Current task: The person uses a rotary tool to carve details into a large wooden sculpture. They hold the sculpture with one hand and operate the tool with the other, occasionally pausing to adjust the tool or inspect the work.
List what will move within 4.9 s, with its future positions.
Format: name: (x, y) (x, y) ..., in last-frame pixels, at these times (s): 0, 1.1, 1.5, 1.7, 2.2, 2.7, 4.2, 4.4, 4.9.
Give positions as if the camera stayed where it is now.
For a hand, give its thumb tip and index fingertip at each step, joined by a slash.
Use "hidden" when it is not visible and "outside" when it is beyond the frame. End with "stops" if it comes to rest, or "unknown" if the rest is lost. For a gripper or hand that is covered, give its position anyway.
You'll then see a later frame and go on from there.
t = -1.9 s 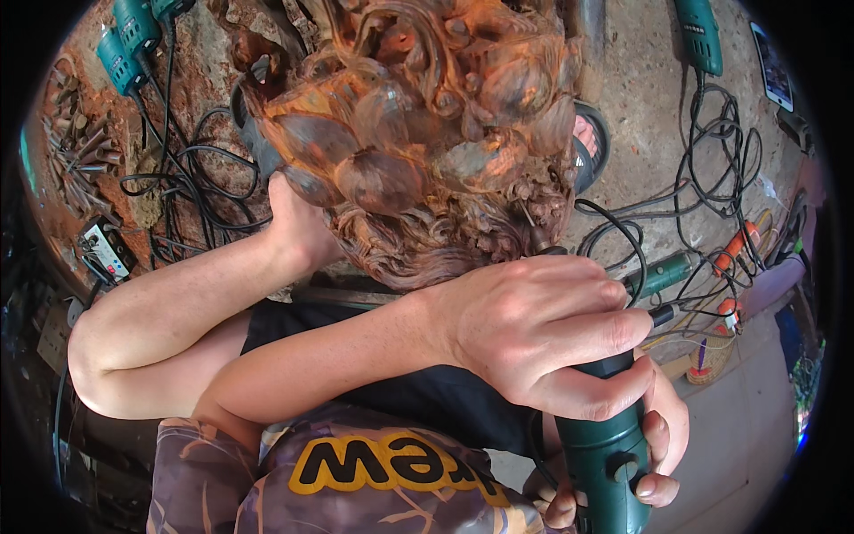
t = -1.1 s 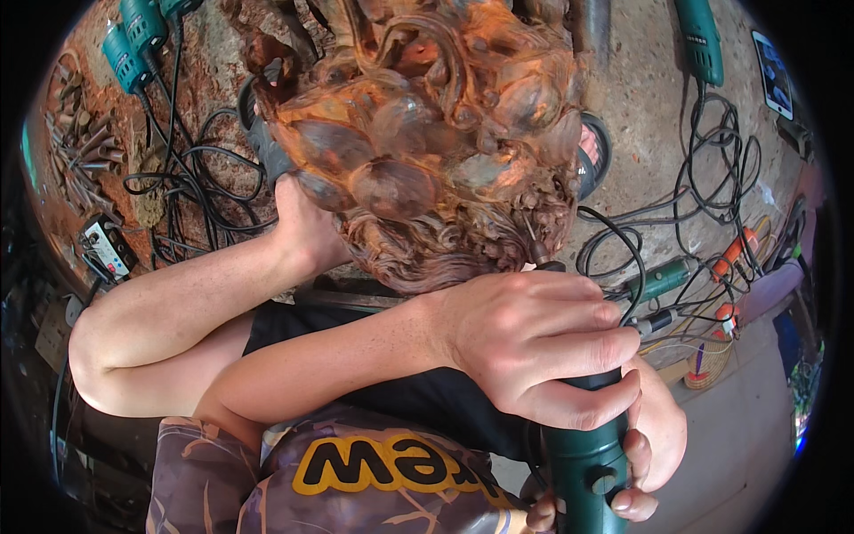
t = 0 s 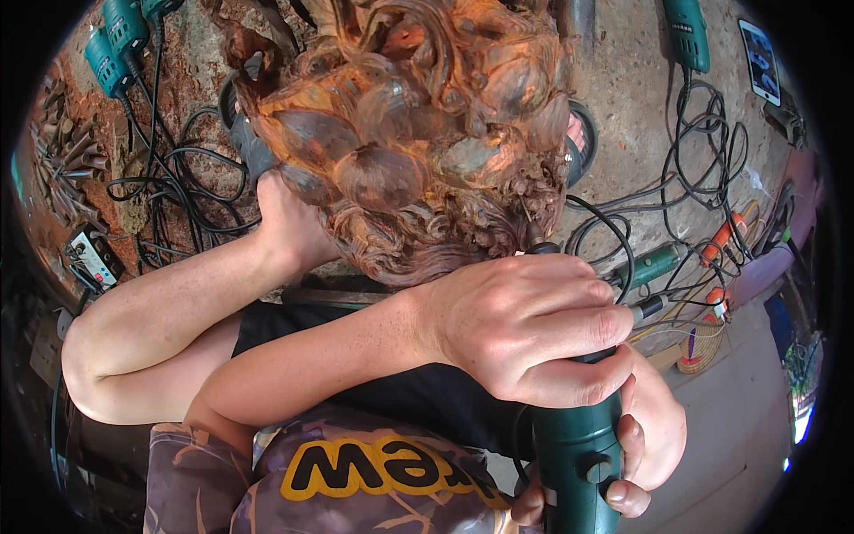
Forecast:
green rotary tool with silver neck: (576, 422) (549, 435) (548, 437) (553, 431) (554, 425) (551, 433) (456, 468) (475, 436) (549, 429)
left hand: (595, 368)/(605, 352) (576, 379)/(589, 377) (574, 381)/(592, 380) (580, 368)/(599, 369) (583, 365)/(602, 368) (579, 377)/(595, 377) (429, 411)/(465, 419) (465, 401)/(512, 417) (448, 379)/(484, 399)
right hand: (571, 477)/(612, 447) (566, 461)/(541, 399) (582, 457)/(542, 405) (574, 462)/(541, 412) (563, 467)/(541, 417) (586, 477)/(580, 432) (463, 510)/(504, 470) (452, 477)/(501, 390) (516, 485)/(564, 383)

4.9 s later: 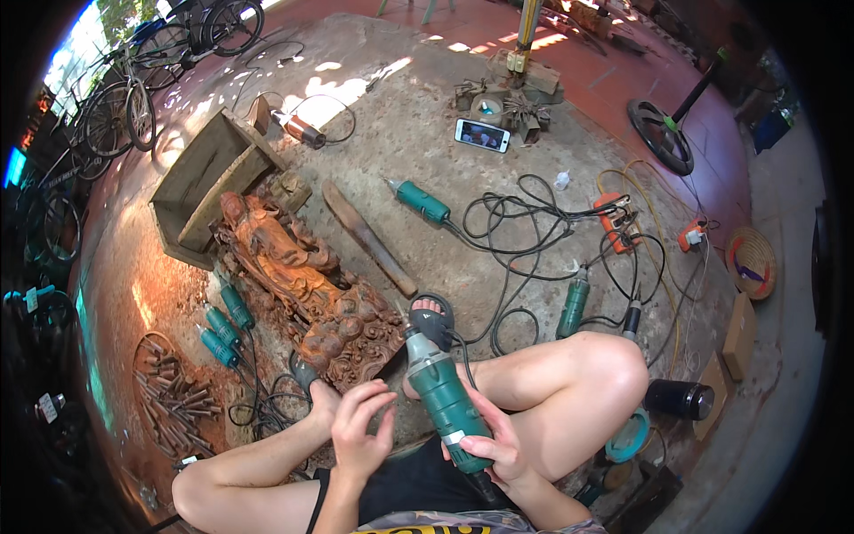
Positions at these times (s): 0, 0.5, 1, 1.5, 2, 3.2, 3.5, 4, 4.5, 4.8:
green rotary tool with silver neck: (444, 398) (447, 433) (491, 378) (497, 343) (476, 330) (467, 319) (482, 337) (480, 407) (433, 419) (431, 419)
left hand: (389, 408)/(388, 392) (433, 424)/(455, 395) (472, 366)/(481, 348) (481, 341)/(472, 321) (452, 327)/(453, 305) (451, 323)/(446, 299) (458, 332)/(455, 311) (460, 395)/(463, 370) (422, 413)/(430, 389) (426, 415)/(426, 392)
right hand: (462, 449)/(450, 381) (467, 479)/(460, 408) (572, 407)/(524, 368) (545, 399)/(525, 326) (512, 376)/(512, 317) (491, 354)/(492, 295) (508, 380)/(523, 313) (555, 445)/(515, 393) (498, 457)/(460, 412) (494, 463)/(458, 411)

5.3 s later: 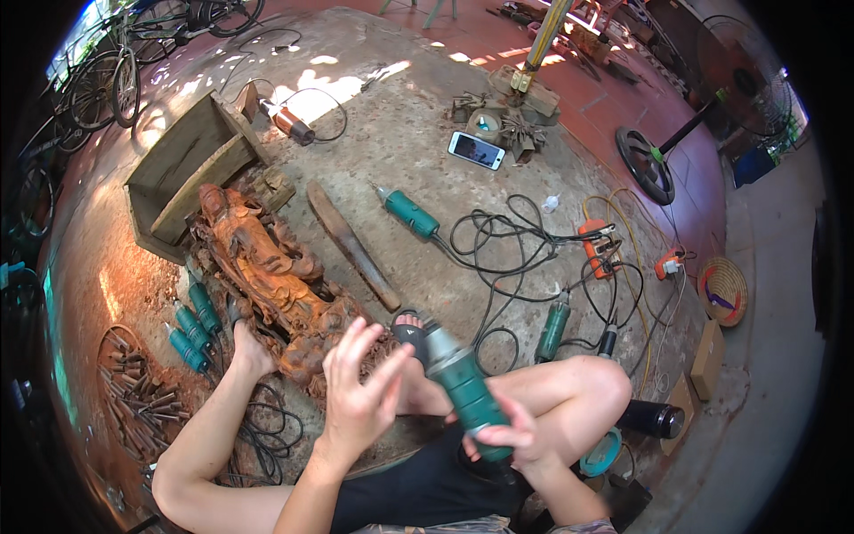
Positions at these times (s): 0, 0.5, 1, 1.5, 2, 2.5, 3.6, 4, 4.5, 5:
green rotary tool with silver neck: (464, 388) (742, 322) (538, 324) (491, 342) (469, 310) (449, 287) (469, 314) (461, 315) (476, 321) (443, 308)
carved wooden statue: (274, 280) (274, 280) (274, 280) (274, 280) (274, 280) (274, 280) (295, 305) (294, 300) (282, 300) (278, 308)
left hand: (394, 377)/(408, 352) (398, 349)/(399, 339) (396, 358)/(407, 347) (398, 356)/(411, 343) (291, 448)/(295, 441) (368, 449)/(369, 440) (315, 298)/(309, 285) (338, 292)/(342, 287) (313, 316)/(323, 304) (303, 332)/(315, 311)
right hand: (484, 436)/(465, 390) (728, 340)/(734, 284) (507, 364)/(527, 323) (469, 382)/(488, 338) (462, 355)/(475, 303) (452, 334)/(458, 297) (461, 354)/(467, 307) (458, 355)/(466, 309) (477, 357)/(480, 314) (456, 341)/(457, 296)

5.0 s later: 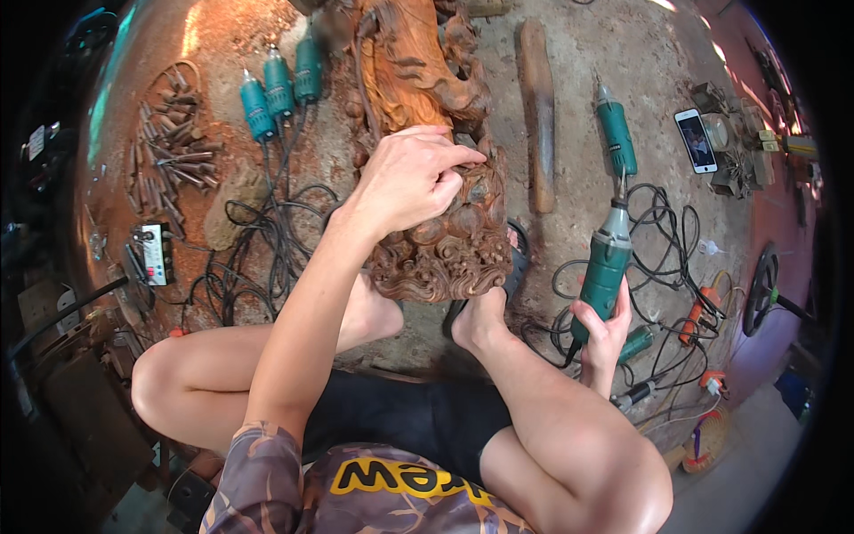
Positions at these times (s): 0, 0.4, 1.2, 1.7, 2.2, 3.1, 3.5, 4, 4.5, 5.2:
green rotary tool with silver neck: (604, 270) (605, 255) (582, 267) (600, 172) (572, 151) stops
dark green rotary tool: (636, 343) (636, 343) (636, 343) (636, 343) (636, 343) (630, 351) (739, 366) (617, 485) (632, 384) (606, 352)
left hand: (440, 171)/(470, 156) (439, 162)/(472, 146) (432, 155)/(462, 142) (425, 154)/(455, 142) (399, 141)/(422, 132) (282, 193)/(285, 189) (299, 131)/(301, 115) (600, 424)/(647, 420) (586, 367)/(617, 333) (571, 322)/(588, 293)
right hand: (579, 303)/(608, 259) (582, 283)/(605, 253) (561, 299)/(577, 265) (578, 198)/(606, 187) (582, 207)/(603, 193) (621, 338)/(617, 332) (689, 389)/(728, 328) (623, 520)/(661, 448) (705, 419)/(693, 393) (592, 442)/(652, 367)

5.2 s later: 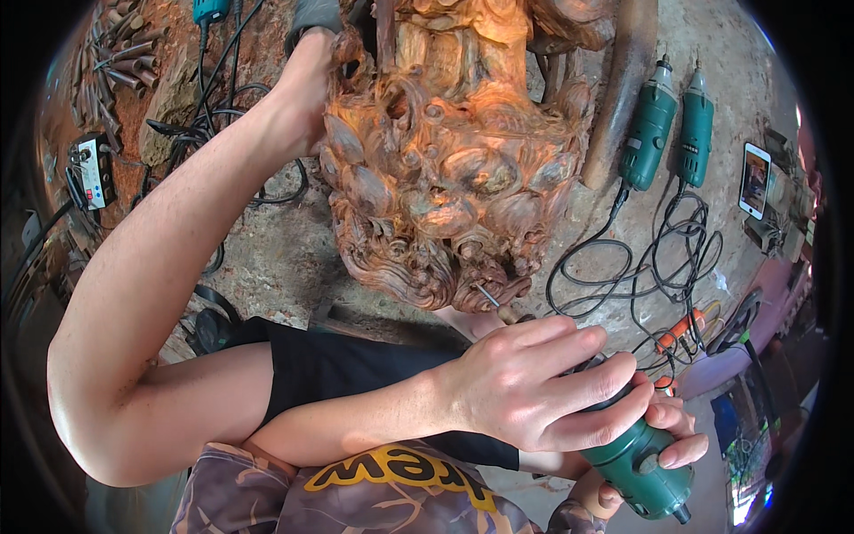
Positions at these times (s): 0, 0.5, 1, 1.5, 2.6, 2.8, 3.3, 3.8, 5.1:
dark green rotary tool: (624, 447) (628, 444) (625, 447) (622, 458) (474, 494) (473, 491) (482, 491) (492, 488) (482, 495)
left hand: (603, 394)/(643, 386) (608, 385)/(645, 381) (608, 381)/(643, 380) (609, 391)/(645, 390) (488, 435)/(501, 449) (496, 431)/(500, 446) (520, 450)/(549, 456) (528, 447)/(559, 444) (513, 432)/(538, 447)
right hand: (567, 505)/(652, 462) (569, 506)/(656, 452) (566, 506)/(653, 455) (573, 511)/(661, 461) (468, 506)/(460, 515) (463, 505)/(459, 514) (473, 514)/(486, 519) (470, 513)/(482, 519) (466, 494)/(470, 490)

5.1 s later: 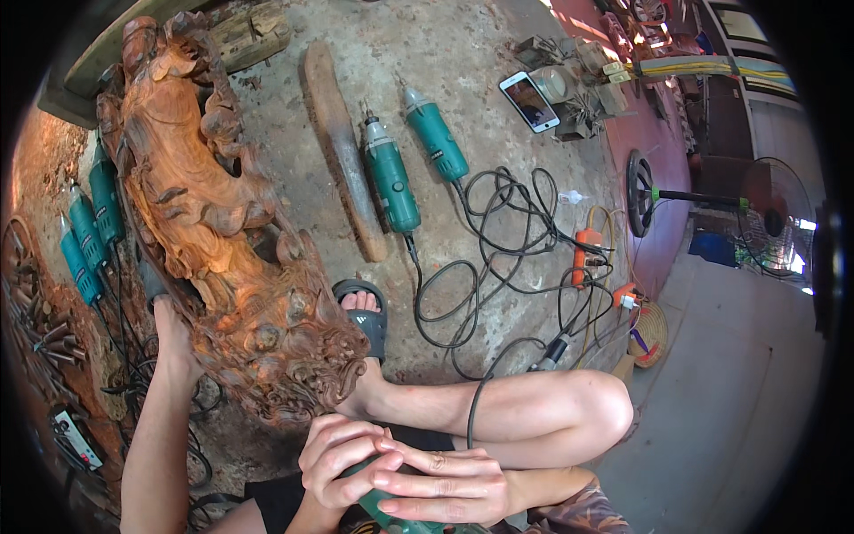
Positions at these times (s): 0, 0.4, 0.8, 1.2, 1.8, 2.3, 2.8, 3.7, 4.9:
dark green rotary tool: (374, 497) (406, 505) (411, 498) (426, 501) (496, 464) (494, 460) (450, 492) (459, 479) (456, 449)
left hand: (407, 452)/(405, 452) (422, 461)/(415, 451) (416, 449)/(404, 449) (429, 447)/(417, 445) (457, 427)/(465, 403) (460, 420)/(464, 402) (442, 445)/(445, 439) (448, 443)/(450, 425) (445, 411)/(448, 426)
right hand: (406, 508)/(392, 501) (422, 525)/(420, 512) (441, 520)/(435, 511) (451, 516)/(445, 512) (484, 468)/(486, 456) (478, 483)/(496, 452) (431, 527)/(469, 492) (454, 518)/(482, 474) (465, 506)/(480, 446)

